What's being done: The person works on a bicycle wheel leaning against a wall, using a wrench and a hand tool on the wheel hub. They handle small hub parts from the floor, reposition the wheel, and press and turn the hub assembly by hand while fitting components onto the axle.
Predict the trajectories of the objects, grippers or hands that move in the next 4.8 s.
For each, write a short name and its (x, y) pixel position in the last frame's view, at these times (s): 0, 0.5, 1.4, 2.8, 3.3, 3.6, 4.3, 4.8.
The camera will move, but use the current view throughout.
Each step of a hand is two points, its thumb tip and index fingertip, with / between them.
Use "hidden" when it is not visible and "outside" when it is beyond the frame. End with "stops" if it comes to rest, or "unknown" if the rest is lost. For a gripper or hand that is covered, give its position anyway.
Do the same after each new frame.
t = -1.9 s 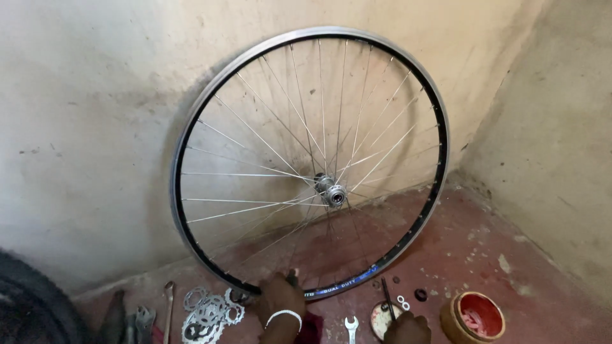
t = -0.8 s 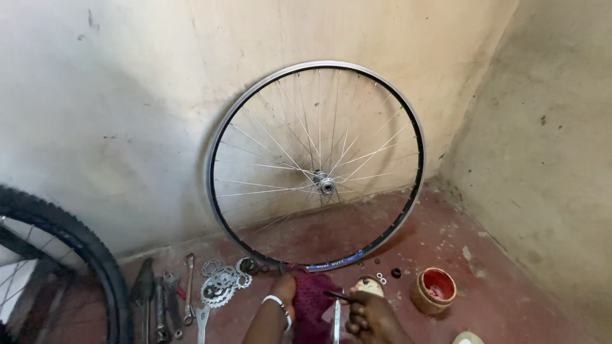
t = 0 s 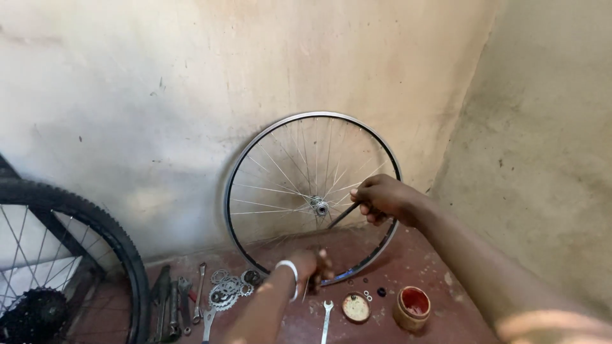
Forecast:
tireless spoked bicycle wheel: (318, 204) (318, 204) (318, 204) (318, 204) (318, 204) (318, 204) (332, 201) (324, 201)
black threaded axle rod: (345, 213) (351, 195) (398, 237) hidden (344, 205) (371, 205) (365, 194) (396, 159)
small black-handled screwdriver: (307, 285) (325, 214) (352, 206) hidden (375, 290) (375, 290) hidden hidden
left hand: (324, 259)/(330, 269) (322, 192)/(327, 203) (376, 192)/(375, 219) (353, 217)/(349, 221) (333, 206)/(332, 208) (331, 194)/(332, 194) (333, 200)/(342, 216) (312, 212)/(317, 220)
right hand: (356, 197)/(356, 203) (362, 169)/(363, 180) (369, 203)/(371, 213) (366, 319)/(373, 321) (336, 207)/(336, 202) (355, 170)/(356, 184) (370, 165)/(369, 179) (401, 116)/(388, 136)

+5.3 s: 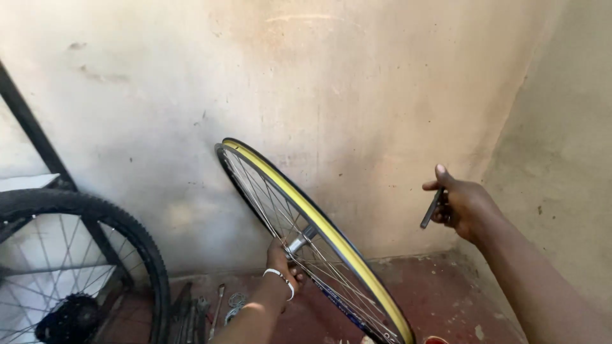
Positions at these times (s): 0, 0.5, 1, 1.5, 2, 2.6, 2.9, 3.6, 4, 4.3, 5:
tireless spoked bicycle wheel: (299, 243) (303, 263) (330, 248) (334, 250) (334, 248) (332, 241) (330, 236) (345, 241) (336, 255) (331, 266) (334, 271)
black threaded axle rod: (433, 205) (393, 202) (382, 205) (381, 210) (371, 214) (345, 236) (342, 233) (351, 240) (339, 253) (337, 257) (334, 265)
small black cone nut: hidden hidden hidden hidden hidden hidden hidden hidden hidden (330, 250) (366, 256)
left hand: (279, 239)/(291, 251) (290, 244)/(305, 257) (312, 243)/(334, 260) (317, 244)/(337, 256) (319, 243)/(337, 253) (317, 239)/(338, 248) (316, 232)/(331, 239) (230, 265)/(233, 261) (211, 192)/(252, 210) (286, 200)/(349, 224) (352, 217)/(364, 226)
right hand: (441, 165)/(427, 189) (419, 189)/(414, 192) (402, 181)/(398, 189) (398, 186)/(395, 194) (381, 197)/(378, 202) (380, 200)/(375, 216) (363, 240)/(366, 272) (373, 239)/(380, 267) (359, 246)/(370, 278) (363, 235)/(359, 273) (376, 240)/(371, 271)

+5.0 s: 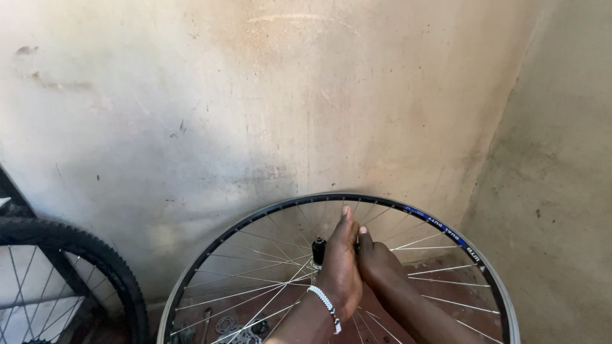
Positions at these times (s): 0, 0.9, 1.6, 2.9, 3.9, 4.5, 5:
tireless spoked bicycle wheel: (323, 271) (333, 280) (352, 285) (336, 245) (328, 254) stops
black threaded axle rod: (320, 256) hidden (352, 285) (343, 242) (334, 251) stops
small black cone nut: (357, 247) hidden hidden (373, 229) (363, 244) stops
left hand: (342, 209)/(352, 214) (331, 299)/(322, 237) (343, 284)/(332, 258) (321, 244)/(320, 244) (311, 252)/(314, 253) stops
right hand: (366, 228)/(360, 259) (360, 262)/(367, 269) (463, 131)/(441, 146) (383, 224)/(371, 228) (365, 251)/(357, 241) (362, 255)/(360, 242) (361, 255)/(361, 244)

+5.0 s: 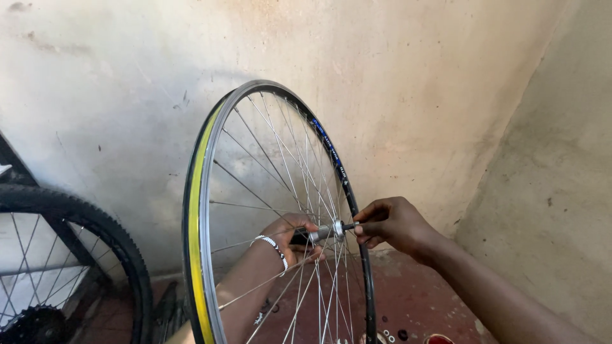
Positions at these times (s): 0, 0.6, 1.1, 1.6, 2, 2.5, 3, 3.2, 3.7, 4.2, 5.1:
right hand: (357, 232)/(358, 222) (354, 229)/(357, 224) (355, 236)/(358, 223) (358, 225)/(361, 233) (364, 216)/(365, 236) (362, 215)/(365, 236) (360, 209)/(365, 236) (360, 217)/(363, 236) stops

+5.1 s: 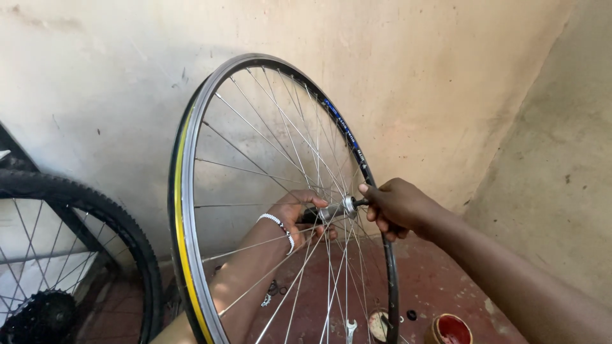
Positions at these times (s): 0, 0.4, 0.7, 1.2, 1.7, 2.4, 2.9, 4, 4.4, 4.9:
left hand: (323, 203)/(321, 211) (325, 204)/(317, 211) (323, 205)/(318, 211) (322, 203)/(317, 210) (323, 203)/(319, 211) (324, 202)/(315, 210) (327, 206)/(320, 213) (320, 196)/(320, 203) (324, 193)/(322, 199) (327, 192)/(324, 197)
right hand: (364, 194)/(373, 219) (364, 192)/(371, 217) (367, 195)/(373, 219) (364, 194)/(368, 211) (364, 194)/(369, 217) (359, 194)/(368, 219) (363, 198)/(370, 217) (366, 186)/(372, 212) (372, 180)/(373, 208) (365, 187)/(369, 206)

